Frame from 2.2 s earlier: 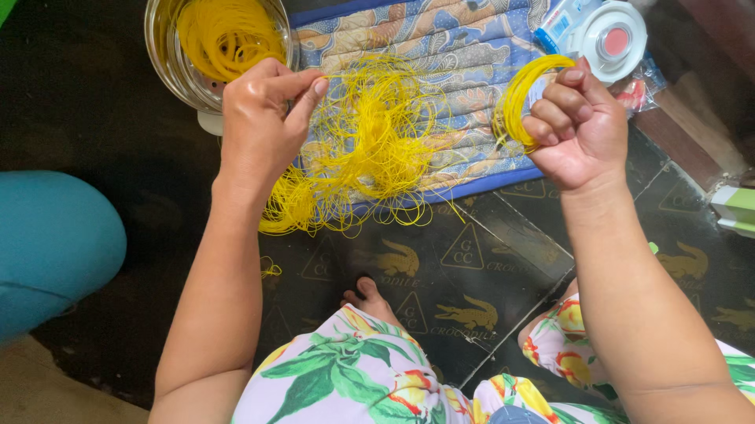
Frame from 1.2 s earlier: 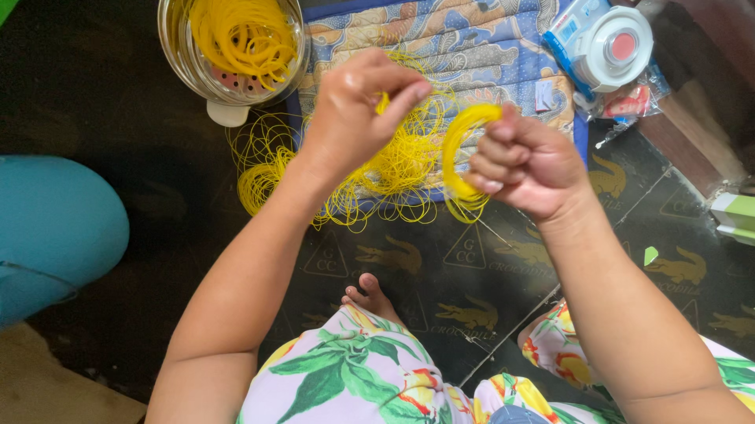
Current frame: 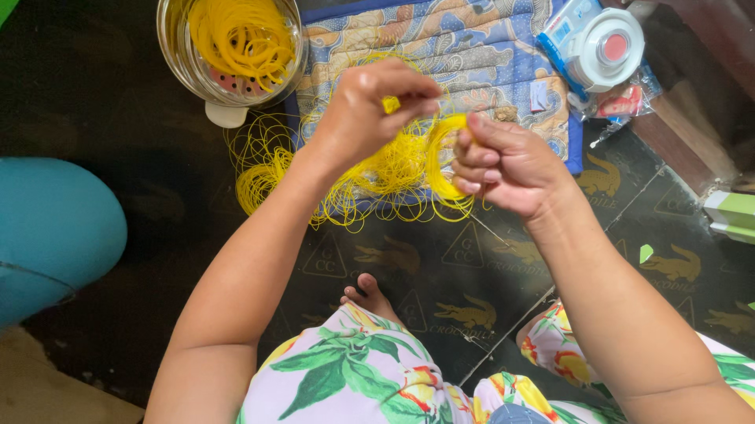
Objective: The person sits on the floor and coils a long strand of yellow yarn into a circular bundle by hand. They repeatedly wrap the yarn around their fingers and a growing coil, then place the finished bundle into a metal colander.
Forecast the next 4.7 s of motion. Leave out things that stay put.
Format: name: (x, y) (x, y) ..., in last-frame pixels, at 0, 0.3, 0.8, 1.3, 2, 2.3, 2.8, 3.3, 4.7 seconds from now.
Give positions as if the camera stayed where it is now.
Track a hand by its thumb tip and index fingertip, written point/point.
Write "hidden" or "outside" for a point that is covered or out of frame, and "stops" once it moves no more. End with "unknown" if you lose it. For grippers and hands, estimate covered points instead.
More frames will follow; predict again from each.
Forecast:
yellow yarn coil: (448, 157) (495, 115) (576, 88) (645, 69) (610, 68) (622, 70) (525, 109) (465, 114) (432, 118)
tangled pile of yellow yarn: (366, 171) (372, 146) (379, 163) (353, 164) (360, 164) (368, 159) (382, 170) (383, 171) (350, 171)
left hand: (435, 107)/(434, 92) (402, 150)/(372, 101) (349, 121)/(370, 97) (350, 127)/(354, 111) (416, 142)/(382, 125) (405, 125)/(400, 115) (407, 131)/(436, 115) (425, 125)/(437, 125) (408, 127)/(405, 130)
right hand: (476, 115)/(471, 141) (531, 82)/(542, 115) (646, 57)/(644, 91) (722, 59)/(720, 86) (732, 32)/(712, 96) (735, 38)/(721, 93) (562, 84)/(542, 107) (452, 130)/(451, 133) (421, 136)/(425, 126)

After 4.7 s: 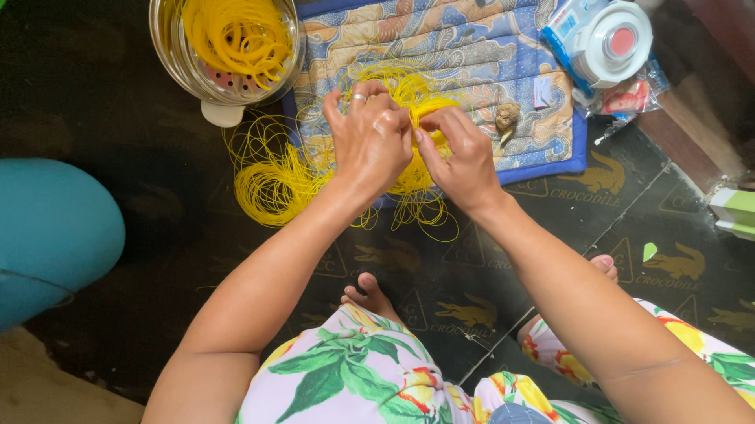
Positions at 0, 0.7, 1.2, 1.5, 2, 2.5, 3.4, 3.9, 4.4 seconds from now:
yellow yarn coil: (431, 115) (394, 121) (322, 56) (382, 98) (443, 109) (447, 134) (500, 87) (511, 110) (642, 55)
tangled pile of yellow yarn: (348, 171) (316, 155) (316, 155) (316, 155) (316, 155) (316, 155) (316, 155) (348, 157) (352, 151)
left hand: (407, 125)/(404, 128) (371, 132)/(372, 126) (279, 59)/(278, 59) (361, 89)/(353, 93) (453, 163)/(442, 124) (452, 131)/(449, 124) (437, 95)/(456, 81) (377, 72)/(382, 66) (380, 123)/(379, 91)
right hand: (420, 134)/(424, 124) (413, 123)/(392, 86) (454, 116)/(438, 110) (449, 131)/(415, 124) (464, 109)/(437, 119) (486, 112)/(502, 146) (566, 58)/(547, 81) (562, 63)/(564, 99) (741, 26)/(733, 65)

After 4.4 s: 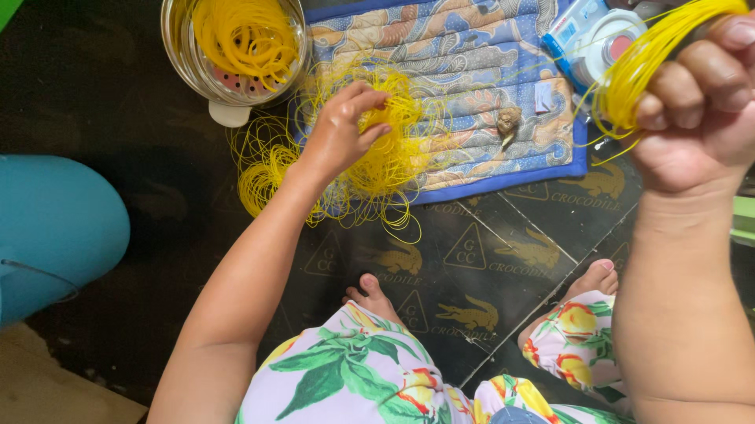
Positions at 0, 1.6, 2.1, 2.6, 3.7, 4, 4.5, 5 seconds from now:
yellow yarn coil: (649, 65) hidden hidden (712, 123) (603, 151) (653, 168) (747, 137) (577, 102)
tangled pile of yellow yarn: (360, 153) (302, 159) (280, 163) (318, 171) (346, 175) (358, 177) (391, 176) (381, 158)
left hand: (387, 127)/(387, 96) (291, 137)/(286, 115) (401, 155)/(406, 90) (332, 127)/(335, 124) (380, 143)/(382, 139) (401, 142)/(402, 139) (435, 148)/(429, 155) (402, 135)/(400, 140)

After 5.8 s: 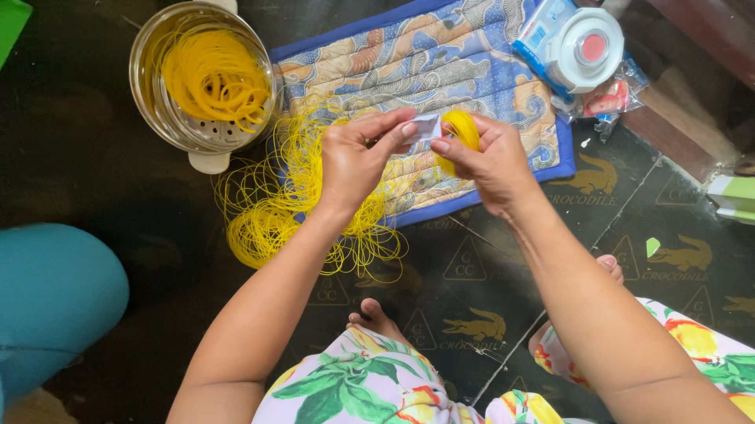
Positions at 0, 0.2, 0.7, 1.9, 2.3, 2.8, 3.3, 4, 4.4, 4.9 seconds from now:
yellow yarn coil: (459, 139) (452, 139) (446, 143) (608, 130) (653, 127) (465, 138) (546, 110) (437, 145) (440, 139) (428, 161)
tangled pile of yellow yarn: (301, 198) (301, 198) (301, 198) (301, 198) (309, 192) (302, 191) (366, 195) (368, 206) (364, 205) (360, 209)
small white paper label: (423, 130) (418, 134) (422, 139) (619, 101) (677, 90) (448, 144) (524, 116) (421, 147) (422, 145) (410, 169)
left hand: (410, 127)/(411, 112) (405, 127)/(408, 119) (416, 148)/(417, 132) (425, 220)/(432, 188) (421, 160)/(407, 172) (450, 169)/(426, 174) (384, 167)/(388, 165) (399, 171)/(399, 175) (398, 175)/(396, 172) (392, 176)/(390, 172)
right hand: (436, 146)/(438, 134) (431, 146)/(430, 135) (437, 139)/(438, 137) outside (670, 103)/(679, 96) (448, 135)/(452, 135) (534, 102)/(538, 107) (424, 143)/(430, 145) (423, 144)/(429, 145) (415, 170)/(414, 170)

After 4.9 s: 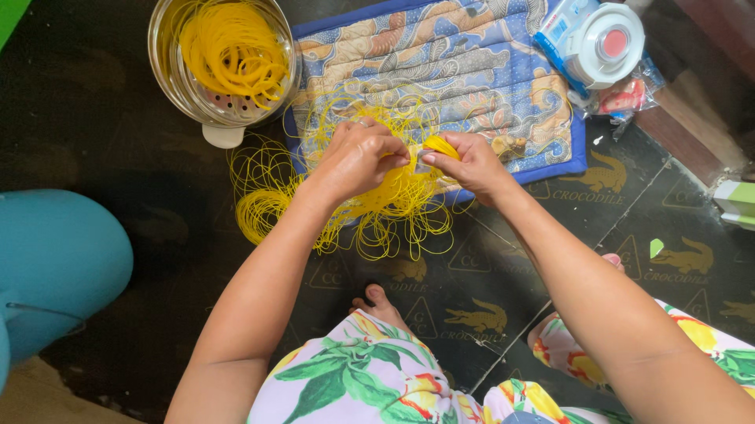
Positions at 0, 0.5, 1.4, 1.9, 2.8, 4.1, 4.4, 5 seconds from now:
yellow yarn coil: (440, 150) (440, 155) (478, 117) (510, 115) (475, 100) (513, 53) (484, 48) (498, 89)
tangled pile of yellow yarn: (372, 194) (371, 199) (316, 225) stops
small white paper label: (422, 157) (429, 145) (449, 115) (356, 94) (386, 99) stops
left hand: (403, 163)/(402, 159) (411, 167)/(410, 162) (430, 135)/(419, 118) (387, 96)/(352, 55) (468, 107)/(468, 108) (509, 15)/(501, 13) (471, 12)/(462, 17) (488, 45)/(478, 56)
right hand: (426, 158)/(425, 159) (429, 170)/(423, 165) (461, 124)/(458, 123) (501, 98)/(487, 103) (498, 8)/(485, 40) outside (521, 6)/outside (498, 39)/(471, 10)

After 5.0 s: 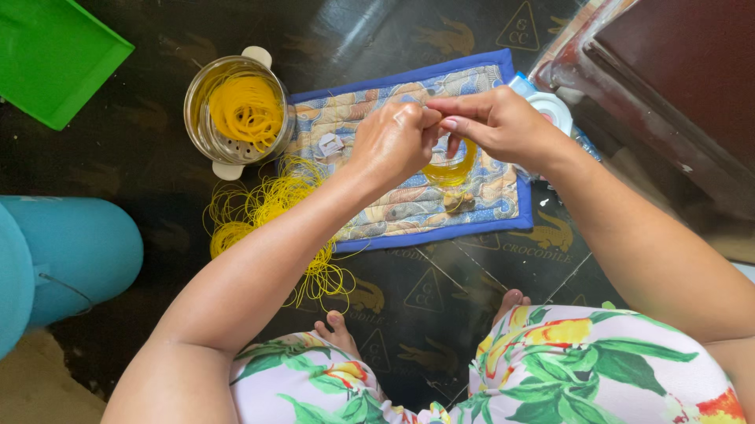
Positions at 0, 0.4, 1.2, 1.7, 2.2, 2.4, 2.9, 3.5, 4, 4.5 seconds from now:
yellow yarn coil: (449, 155) (450, 154) (445, 143) (444, 150) (459, 169) (465, 166) (462, 142) (461, 152) (463, 144) (456, 167)
left hand: (439, 124)/(434, 132) (447, 126)/(445, 130) (438, 116)/(444, 117) (437, 128)/(438, 122) (423, 117)/(429, 106) (422, 136)/(430, 126) (447, 128)/(456, 120) (451, 148)/(455, 150) (463, 149)/(449, 133) (435, 120)/(436, 129)
right hand: (446, 121)/(429, 101) (448, 123)/(430, 114) (446, 124)/(436, 102) (448, 131)/(435, 107) (457, 142)/(448, 130) (464, 140)/(456, 128) (465, 114)/(459, 102) (458, 120)/(456, 112) (462, 113)/(461, 107) (453, 140)/(446, 129)

